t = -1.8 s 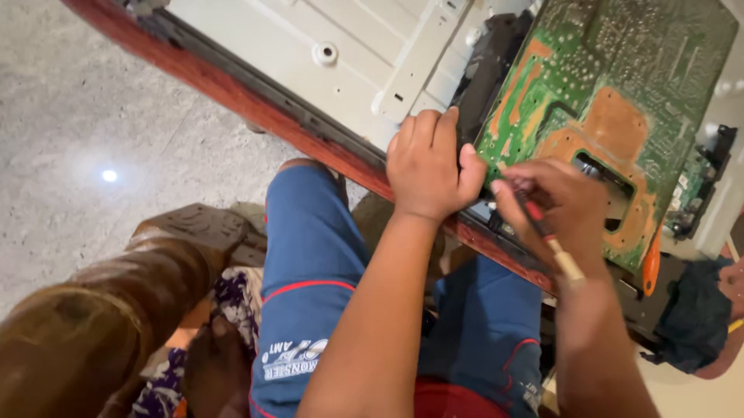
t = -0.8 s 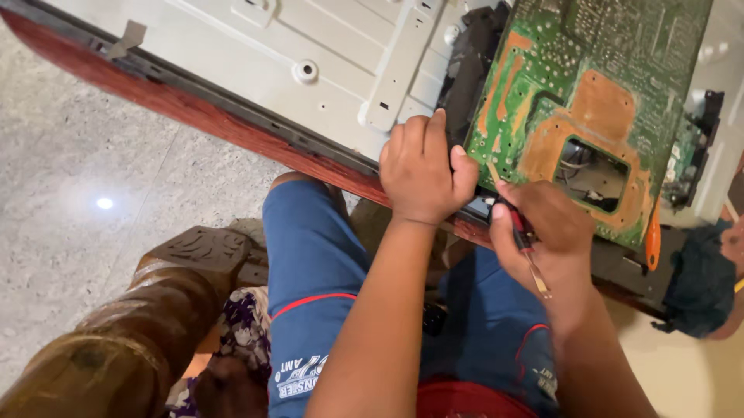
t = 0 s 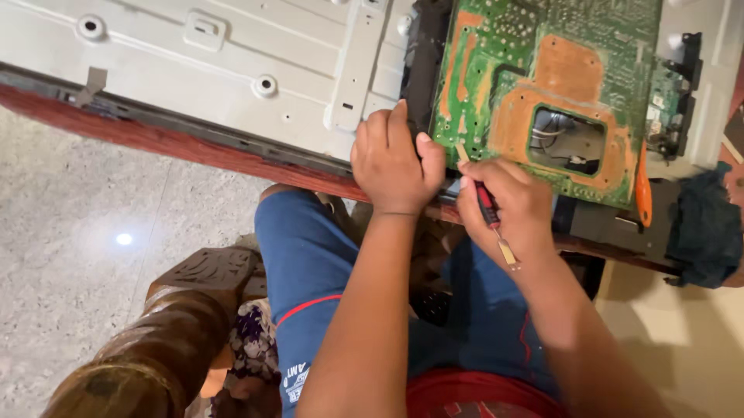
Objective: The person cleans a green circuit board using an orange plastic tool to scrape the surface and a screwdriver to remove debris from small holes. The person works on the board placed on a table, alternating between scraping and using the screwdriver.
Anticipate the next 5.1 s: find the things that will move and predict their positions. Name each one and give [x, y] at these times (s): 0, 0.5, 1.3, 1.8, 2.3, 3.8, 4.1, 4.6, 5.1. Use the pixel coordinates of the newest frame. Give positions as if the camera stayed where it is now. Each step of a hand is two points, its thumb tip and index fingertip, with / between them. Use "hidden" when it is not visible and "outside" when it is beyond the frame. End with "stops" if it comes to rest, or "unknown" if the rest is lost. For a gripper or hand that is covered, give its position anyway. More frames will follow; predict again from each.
red and black handled metal scraper tool: [487, 206] [522, 188] [494, 209] [498, 202] [496, 206] [481, 191] [488, 199] [497, 172] [522, 150]
right hand: [468, 180]/[469, 169] [496, 160]/[484, 156] [471, 192]/[481, 173] [470, 186]/[478, 178] [466, 187]/[472, 181] [452, 171]/[461, 175] [455, 175]/[463, 180] [463, 161]/[466, 160] [486, 134]/[490, 131]

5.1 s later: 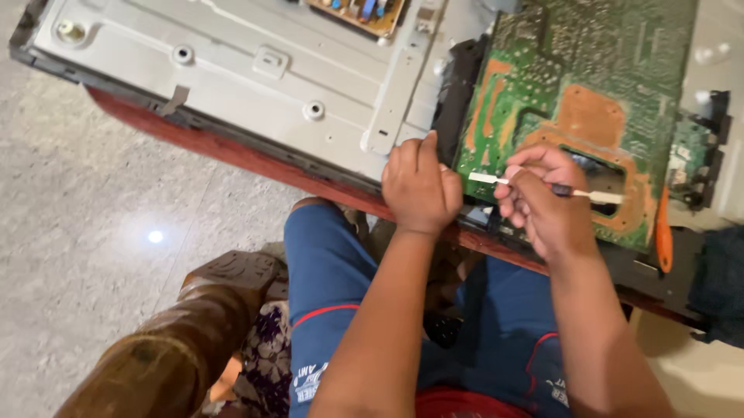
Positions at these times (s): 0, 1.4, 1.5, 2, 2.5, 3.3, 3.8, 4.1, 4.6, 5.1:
red and black handled metal scraper tool: [544, 187] [526, 203] [525, 206] [482, 221] [490, 207] [538, 158] [521, 126] [535, 137] [526, 139] [515, 149]
left hand: [446, 167]/[432, 131] [444, 163]/[431, 128] [445, 162]/[431, 128] [445, 163]/[432, 128] [449, 164]/[432, 129] [448, 162]/[430, 128] [450, 163]/[431, 130] [462, 174]/[433, 126] [458, 171]/[433, 124] [465, 175]/[439, 127]
right hand: [511, 170]/[514, 168] [493, 185]/[502, 186] [491, 186]/[502, 188] [460, 198]/[472, 200] [462, 185]/[477, 189] [510, 165]/[512, 156] [484, 156]/[490, 148] [493, 156]/[505, 147] [483, 154]/[487, 148] [498, 156]/[490, 157]

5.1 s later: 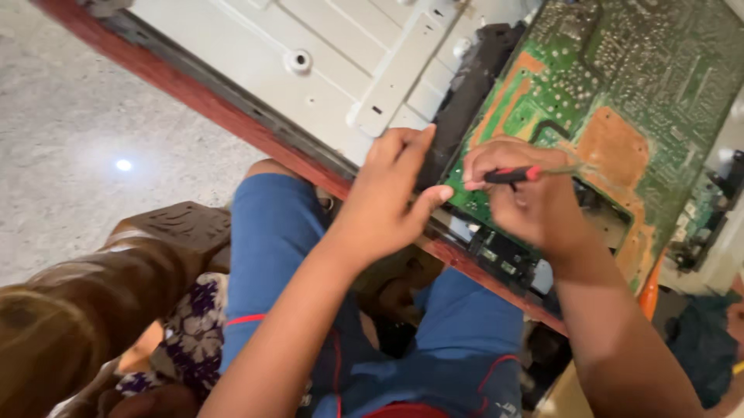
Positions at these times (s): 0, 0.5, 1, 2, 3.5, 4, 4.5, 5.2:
red and black handled metal scraper tool: [513, 175] [513, 169] [679, 202] [650, 347] [647, 212] [622, 157] [662, 183] [611, 175]
large green circuit board with copper patches: [611, 130] [611, 130] [611, 130] [605, 154] [618, 137] stops
left hand: [446, 191]/[430, 125] [446, 193]/[426, 123] [445, 213]/[432, 147] [498, 170]/[481, 124] [503, 192]/[518, 135] stops
right hand: [491, 178]/[481, 177] [471, 175]/[477, 177] [592, 189]/[615, 190] [626, 318]/[639, 311] [602, 200]/[610, 202] [578, 166]/[585, 166] [617, 185]/[622, 195] [591, 180]/[599, 187]

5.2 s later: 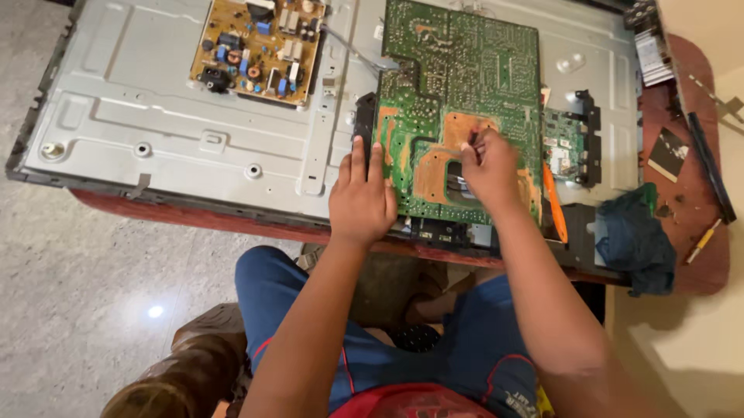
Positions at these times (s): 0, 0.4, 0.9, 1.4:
red and black handled metal scraper tool: [475, 139] [500, 141] [484, 149] [488, 131]

